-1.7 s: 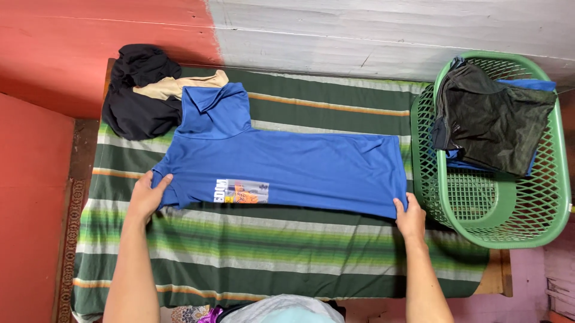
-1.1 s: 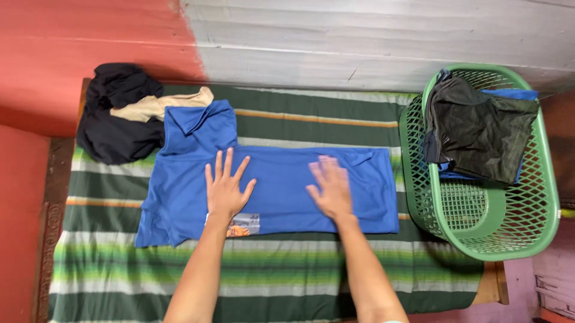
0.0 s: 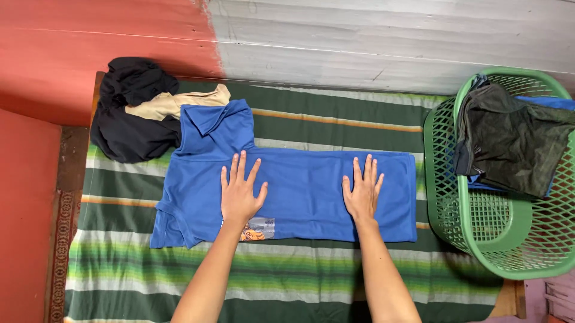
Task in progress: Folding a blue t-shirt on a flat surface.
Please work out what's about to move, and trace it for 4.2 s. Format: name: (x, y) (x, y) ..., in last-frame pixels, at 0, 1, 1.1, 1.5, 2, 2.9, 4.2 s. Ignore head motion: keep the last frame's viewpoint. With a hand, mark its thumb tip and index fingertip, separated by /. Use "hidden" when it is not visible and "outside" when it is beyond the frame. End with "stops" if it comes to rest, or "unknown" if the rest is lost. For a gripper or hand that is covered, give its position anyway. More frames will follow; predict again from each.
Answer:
left hand: (265, 186)/(258, 160) (261, 187)/(256, 163) (261, 187)/(256, 163) (269, 197)/(261, 171) (271, 202)/(261, 174) (271, 200)/(260, 172) (267, 194)/(257, 176)
right hand: (345, 178)/(357, 159) (317, 192)/(321, 171) (317, 192)/(321, 172) (310, 190)/(323, 169) (366, 194)/(388, 178) (313, 188)/(324, 164) (308, 203)/(318, 178)

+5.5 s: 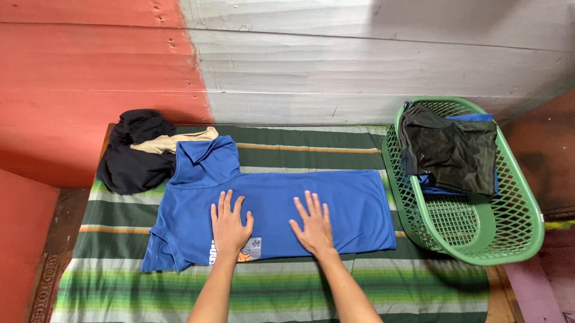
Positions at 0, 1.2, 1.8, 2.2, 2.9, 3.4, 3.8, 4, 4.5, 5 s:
right hand: (289, 222)/(295, 198) (348, 211)/(360, 192) (323, 210)/(335, 191) (344, 212)/(357, 192) (335, 211)/(346, 191) (280, 223)/(284, 198) (340, 199)/(355, 183) (294, 206)/(300, 184) (323, 214)/(334, 193) (320, 211)/(331, 190)

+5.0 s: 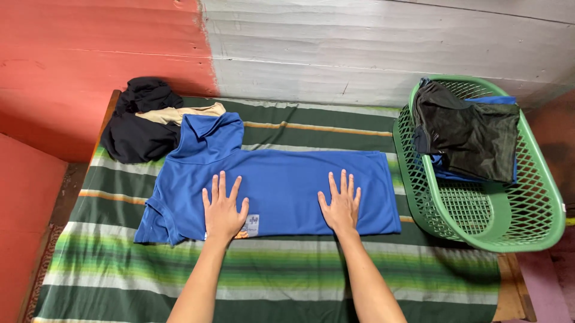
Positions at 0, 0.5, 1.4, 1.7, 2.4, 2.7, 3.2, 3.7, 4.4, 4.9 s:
left hand: (246, 201)/(238, 178) (253, 181)/(246, 159) (259, 183)/(253, 160) (260, 184)/(253, 164) (271, 201)/(266, 187) (301, 233)/(299, 231) (264, 202)/(264, 192) (248, 199)/(241, 177) stops
right hand: (320, 194)/(332, 173) (336, 188)/(345, 170) (290, 204)/(297, 177) (336, 196)/(349, 175) (374, 221)/(378, 212) (374, 235)/(377, 228) (328, 216)/(328, 204) (368, 206)/(381, 187) (333, 178)/(348, 159) (350, 176)/(363, 160)

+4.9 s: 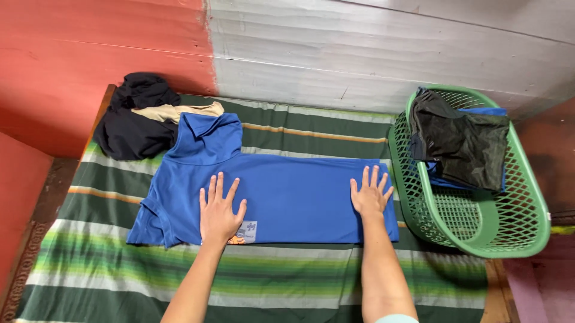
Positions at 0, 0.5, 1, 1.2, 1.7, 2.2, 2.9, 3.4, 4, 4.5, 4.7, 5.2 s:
right hand: (346, 178)/(359, 162) (331, 184)/(344, 163) (296, 210)/(308, 183) (351, 201)/(368, 183) (345, 209)/(362, 187) (295, 190)/(304, 165) (293, 183)/(299, 160) (270, 188)/(276, 164) (293, 178)/(301, 156) (342, 170)/(358, 155) (285, 186)/(293, 162) (326, 172)/(345, 153)

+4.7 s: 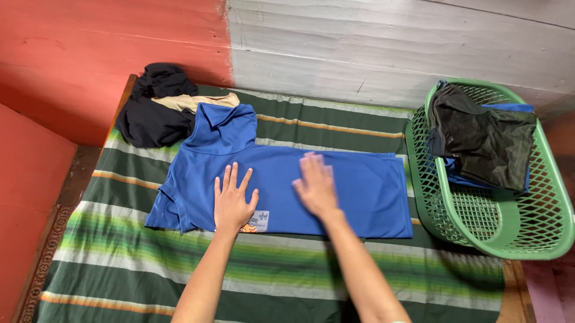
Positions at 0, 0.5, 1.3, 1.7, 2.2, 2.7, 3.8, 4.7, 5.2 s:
left hand: (256, 192)/(250, 169) (256, 192)/(250, 168) (256, 192)/(249, 169) (256, 191)/(251, 168) (254, 190)/(249, 167) (285, 187)/(283, 164) (200, 180)/(191, 159) (180, 180)/(164, 178) (225, 160)/(223, 152)
right hand: (299, 181)/(309, 157) (342, 169)/(361, 151) (300, 188)/(309, 162) (349, 178)/(367, 160) (305, 200)/(312, 175) (335, 193)/(346, 172) stops

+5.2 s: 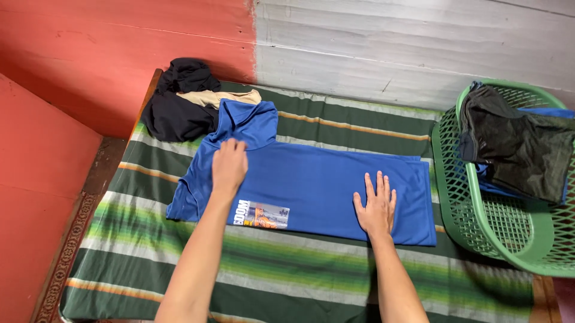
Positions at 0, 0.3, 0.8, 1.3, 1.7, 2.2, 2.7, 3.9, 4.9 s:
left hand: (245, 154)/(244, 146) (240, 127)/(244, 100) (257, 158)/(252, 130) (249, 141)/(252, 124) (261, 149)/(262, 121) (232, 137)/(220, 105) (263, 153)/(248, 128) (259, 169)/(255, 149) (260, 170)/(257, 149)
right hand: (356, 195)/(367, 174) (355, 195)/(367, 174) (355, 197)/(368, 176) (356, 198)/(368, 176) (356, 197)/(369, 176) (357, 198)/(368, 176) (357, 199)/(370, 178) (315, 192)/(324, 167) (391, 205)/(408, 186)

